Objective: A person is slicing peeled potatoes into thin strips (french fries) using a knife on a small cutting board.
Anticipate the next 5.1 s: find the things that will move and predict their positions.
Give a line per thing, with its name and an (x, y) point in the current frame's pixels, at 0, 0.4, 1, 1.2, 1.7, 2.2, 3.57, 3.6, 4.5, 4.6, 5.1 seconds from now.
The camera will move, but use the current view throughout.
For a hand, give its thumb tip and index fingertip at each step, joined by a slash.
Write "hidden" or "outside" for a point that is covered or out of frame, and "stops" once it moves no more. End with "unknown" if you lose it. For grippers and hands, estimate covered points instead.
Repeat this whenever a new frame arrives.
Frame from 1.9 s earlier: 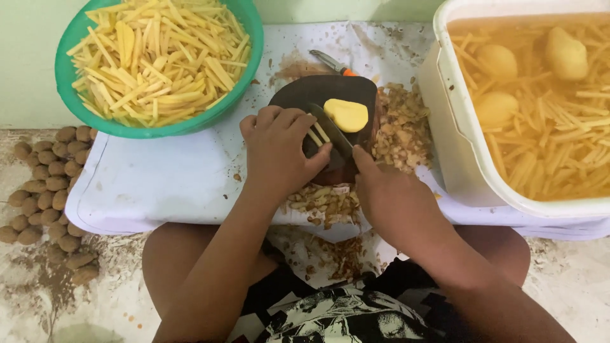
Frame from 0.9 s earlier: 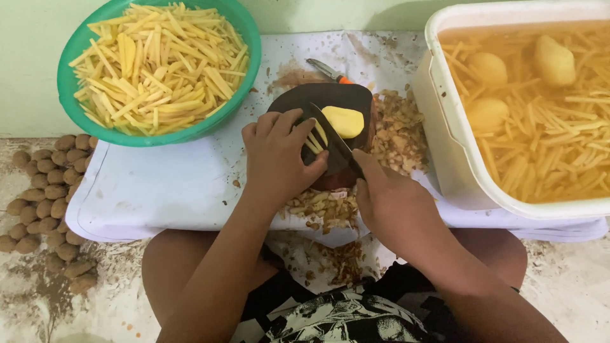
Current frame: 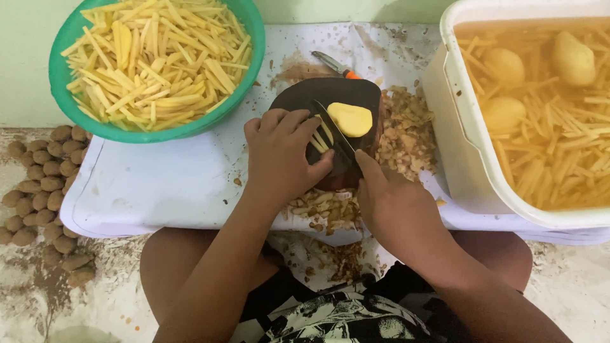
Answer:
black-handled kitchen knife: (347, 144) (349, 144) (342, 157) (345, 155) (355, 150) (340, 172) outside outside outside outside outside
small bunch of potato strips: (321, 137) (321, 136) (311, 144) (312, 143) (313, 144) (314, 141) hidden hidden hidden hidden hidden
left hand: (330, 148)/(319, 119) (331, 148)/(318, 120) (309, 152)/(297, 139) (310, 154)/(299, 135) (313, 157)/(301, 132) (312, 152)/(307, 134) (545, 98)/(550, 91) (543, 102)/(550, 91) (532, 130)/(597, 100) (543, 113)/(607, 83) outside
right hand: (365, 181)/(359, 151) (369, 181)/(365, 154) (367, 193)/(360, 163) (369, 191)/(364, 163) (375, 186)/(373, 156) (369, 194)/(357, 173) outside outside outside outside outside

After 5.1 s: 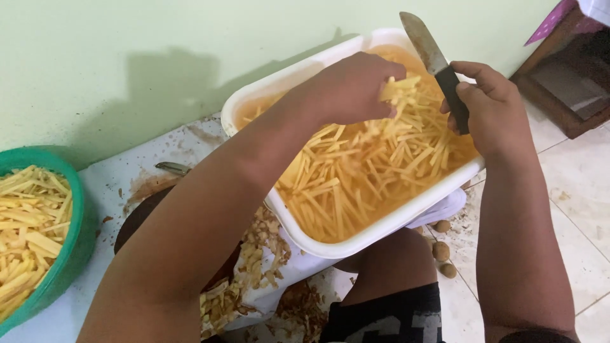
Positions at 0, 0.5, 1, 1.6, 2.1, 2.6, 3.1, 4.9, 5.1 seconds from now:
black-handled kitchen knife: (437, 64) (443, 62) (444, 63) (443, 65) (442, 64) (442, 67) (440, 67) (448, 45) (424, 67)
peeled potato half: (186, 214) (186, 214) (186, 214) hidden hidden hidden hidden (172, 224) (158, 216)
handful of soaked potato strips: (400, 92) (430, 159) (393, 167) (396, 81) (405, 67) (409, 65) (384, 117) hidden hidden
left hand: (386, 114)/(399, 78) (402, 194)/(444, 148) (369, 193)/(396, 163) (384, 104)/(397, 73) (393, 88)/(406, 66) (400, 88)/(413, 65) (380, 136)/(392, 115) (167, 234)/(174, 213) (148, 233)/(153, 211)
right hand: (466, 89)/(451, 66) (471, 87)/(457, 64) (473, 88)/(459, 65) (471, 92)/(457, 67) (468, 88)/(457, 66) (470, 90)/(456, 69) (466, 90)/(454, 68) (459, 79)/(455, 86) (437, 129)/(429, 123)

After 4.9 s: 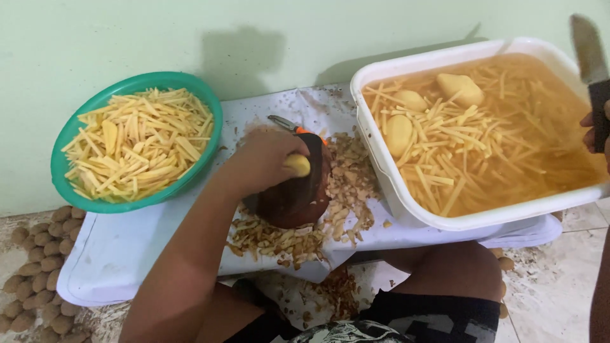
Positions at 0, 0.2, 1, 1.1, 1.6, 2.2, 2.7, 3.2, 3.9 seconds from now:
black-handled kitchen knife: (596, 76) (580, 86) (310, 186) (310, 185) (311, 183) (307, 182) (316, 178) (309, 179) (304, 180)
peeled potato half: (297, 166) (291, 156) (293, 178) (293, 176) stops
left hand: (295, 172)/(304, 157) (281, 166)/(292, 148) (294, 196)/(291, 166) (296, 197)/(290, 167) (299, 194)/(290, 166) (302, 191)/(293, 166) (299, 191)/(289, 164) stops
right hand: (596, 116)/(588, 122) (574, 154)/(564, 147) (323, 235)/(323, 195) (322, 236)/(322, 196) (326, 235)/(324, 193) (322, 222)/(315, 188) (331, 227)/(329, 187) (326, 231)/(324, 186) (321, 224)/(313, 189)

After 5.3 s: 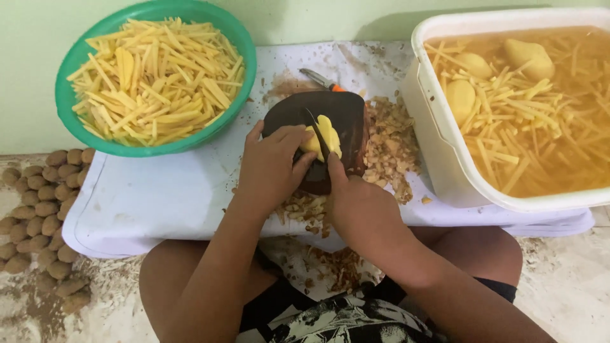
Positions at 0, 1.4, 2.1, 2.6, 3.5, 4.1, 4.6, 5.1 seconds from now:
black-handled kitchen knife: (324, 146) (327, 149) (321, 143) (324, 149) (319, 142) (317, 151) (316, 160) (324, 154)
left hand: (314, 153)/(310, 135) (312, 150)/(308, 133) (312, 150)/(307, 135) (311, 149)/(304, 137) (307, 148)/(300, 136) (303, 147)/(302, 136) (305, 148)/(300, 135) (309, 153)/(307, 137)
right hand: (340, 193)/(335, 152) (348, 198)/(341, 159) (341, 191)/(334, 152) (351, 197)/(343, 157) (341, 188)/(334, 148) (342, 200)/(332, 159) (333, 205)/(324, 168) (350, 179)/(339, 158)

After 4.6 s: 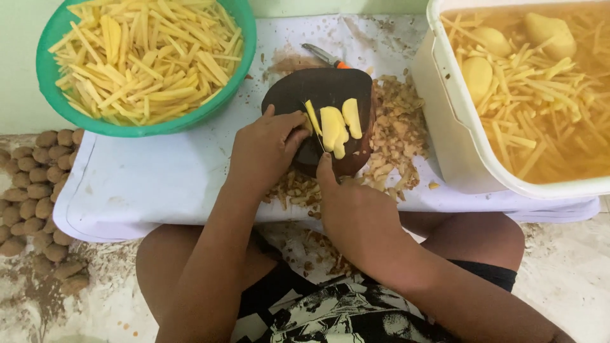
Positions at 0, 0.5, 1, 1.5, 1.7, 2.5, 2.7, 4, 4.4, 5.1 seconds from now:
black-handled kitchen knife: (320, 145) (329, 138) (361, 135) (362, 133) (363, 131) (371, 130) (374, 129) (377, 122) (331, 152) (337, 155)
peeled potato half: (333, 128) (332, 117) (334, 125) (341, 125) (341, 127) (345, 128) (347, 130) (338, 115) stops
small potato end piece: (307, 124) (308, 129) (301, 133) hidden hidden hidden hidden (297, 130) (299, 138) (306, 130)
left hand: (309, 132)/(303, 118) (313, 137)/(310, 120) (313, 137)/(314, 110) (334, 123)/(343, 103) (340, 118)/(348, 109) (346, 115)/(350, 103) (346, 116)/(345, 110) (296, 140)/(300, 119) (296, 146)/(294, 133) (299, 141)/(303, 127)
right hand: (337, 193)/(328, 153) (356, 165)/(344, 143) (379, 173)/(372, 137) (391, 174)/(377, 148) (395, 169)/(377, 147) (400, 170)/(390, 144) (406, 164)/(392, 141) (400, 169)/(401, 135) (359, 199)/(354, 160) (359, 205)/(357, 167)

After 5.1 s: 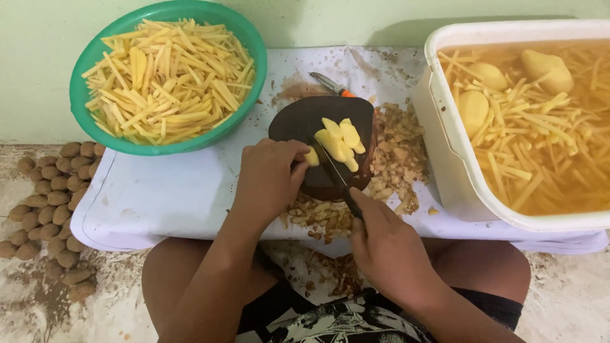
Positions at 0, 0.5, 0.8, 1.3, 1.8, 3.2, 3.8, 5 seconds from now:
black-handled kitchen knife: (339, 181) (331, 173) (331, 177) (325, 171) (324, 174) (345, 171) (368, 172) (345, 180)
left hand: (304, 166)/(307, 153) (306, 162)/(306, 158) (306, 164)/(308, 156) (307, 161)/(306, 155) (307, 163)/(304, 157) (312, 166)/(310, 138) (301, 149)/(299, 145) (285, 157)/(295, 149)
right hand: (359, 230)/(358, 193) (353, 223)/(351, 188) (349, 228)/(348, 188) (341, 223)/(338, 183) (344, 229)/(340, 185) (365, 217)/(365, 179) (393, 225)/(392, 186) (372, 229)/(368, 192)

